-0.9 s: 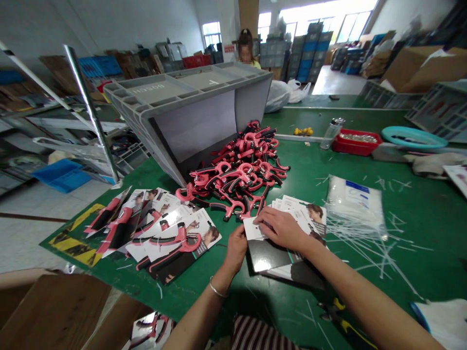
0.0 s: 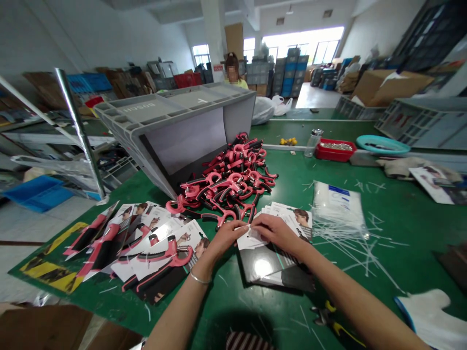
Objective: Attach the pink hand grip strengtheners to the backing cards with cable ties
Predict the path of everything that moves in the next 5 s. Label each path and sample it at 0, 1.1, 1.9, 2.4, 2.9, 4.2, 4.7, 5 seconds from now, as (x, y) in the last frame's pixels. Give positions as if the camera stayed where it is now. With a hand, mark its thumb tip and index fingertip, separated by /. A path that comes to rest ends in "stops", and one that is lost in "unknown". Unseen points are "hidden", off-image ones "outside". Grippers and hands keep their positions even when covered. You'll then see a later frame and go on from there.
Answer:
pink and black hand grip strengthener: hidden (215, 197) (275, 219) (275, 236) (278, 235) (277, 236) (277, 234) (277, 231)
printed backing card: (263, 253) (279, 244) stops
left hand: (248, 227)/(247, 227) (217, 215)/(214, 204) (270, 214)/(267, 209) (267, 218)/(271, 215) (277, 225)/(280, 226) (276, 227)/(278, 228) (282, 229)/(282, 233) (283, 256)/(283, 250)
right hand: (255, 227)/(252, 229) (348, 230)/(343, 229) (285, 230)/(292, 230) (284, 249)/(281, 243) (280, 227)/(279, 232) (278, 236)/(277, 240) (281, 227)/(277, 222) (283, 226)/(280, 223)

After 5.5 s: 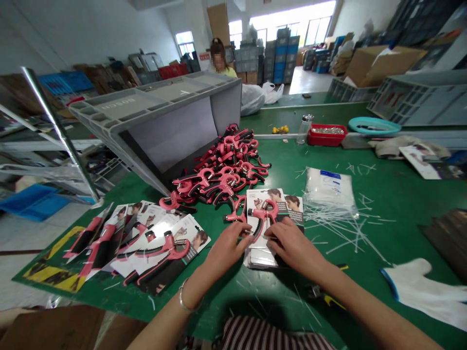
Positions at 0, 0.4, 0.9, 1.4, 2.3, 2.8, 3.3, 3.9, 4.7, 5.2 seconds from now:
pink and black hand grip strengthener: (266, 219) (266, 218) (268, 218) (267, 217) (268, 214) (268, 215) (255, 207) (258, 206) (237, 188) (183, 208)
printed backing card: (267, 230) (266, 230) (268, 228) (266, 228) (271, 216) (269, 217) (255, 207) (256, 208) (235, 186) (179, 207)
yellow and black cutting pliers: (324, 294) (324, 294) (324, 294) (324, 294) (324, 294) (326, 290) (304, 253) (280, 213) (265, 218) (280, 228)
left hand: (253, 237)/(254, 232) (260, 232)/(261, 233) (262, 233)/(262, 235) (262, 233)/(258, 238) (250, 229)/(249, 223) (257, 217)/(253, 217) (247, 211)/(242, 206) (252, 208)/(248, 203) (240, 203)/(234, 195) unknown
right hand: (268, 239)/(268, 241) (265, 230)/(264, 233) (268, 232)/(270, 237) (264, 236)/(265, 236) (270, 231)/(267, 234) (350, 304)/(330, 275) unknown

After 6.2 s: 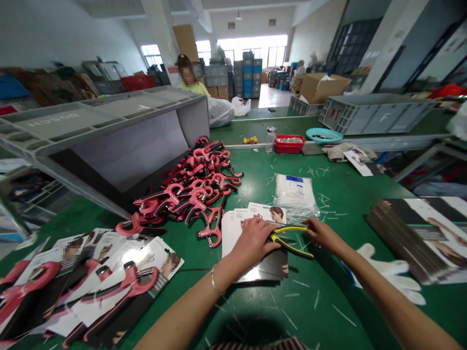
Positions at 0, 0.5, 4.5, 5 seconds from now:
printed backing card: (261, 244) (238, 241) (221, 240) (222, 242)
white cable tie: (302, 224) (298, 214) (221, 235) (216, 235)
left hand: (276, 242)/(273, 226) (221, 233)/(215, 222) (195, 234)/(210, 230) (213, 241)/(209, 231)
right hand: (305, 230)/(304, 229) (302, 216)/(303, 220) (223, 238)/(226, 237) (220, 237)/(224, 238)

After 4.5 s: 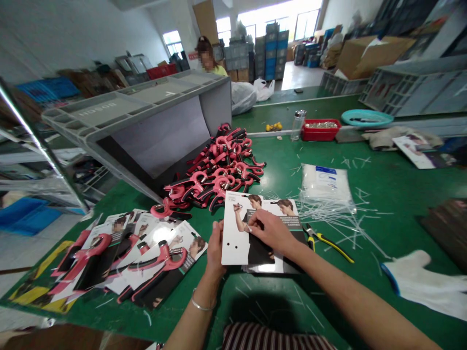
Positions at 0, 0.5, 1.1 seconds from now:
printed backing card: (248, 230) (248, 233) (258, 223)
white cable tie: (247, 226) (242, 225) (254, 216)
left hand: (222, 222)/(235, 220) (240, 231)/(234, 220) (251, 221)/(248, 210)
right hand: (249, 228)/(252, 228) (246, 227)/(250, 228) (305, 208)/(304, 209)

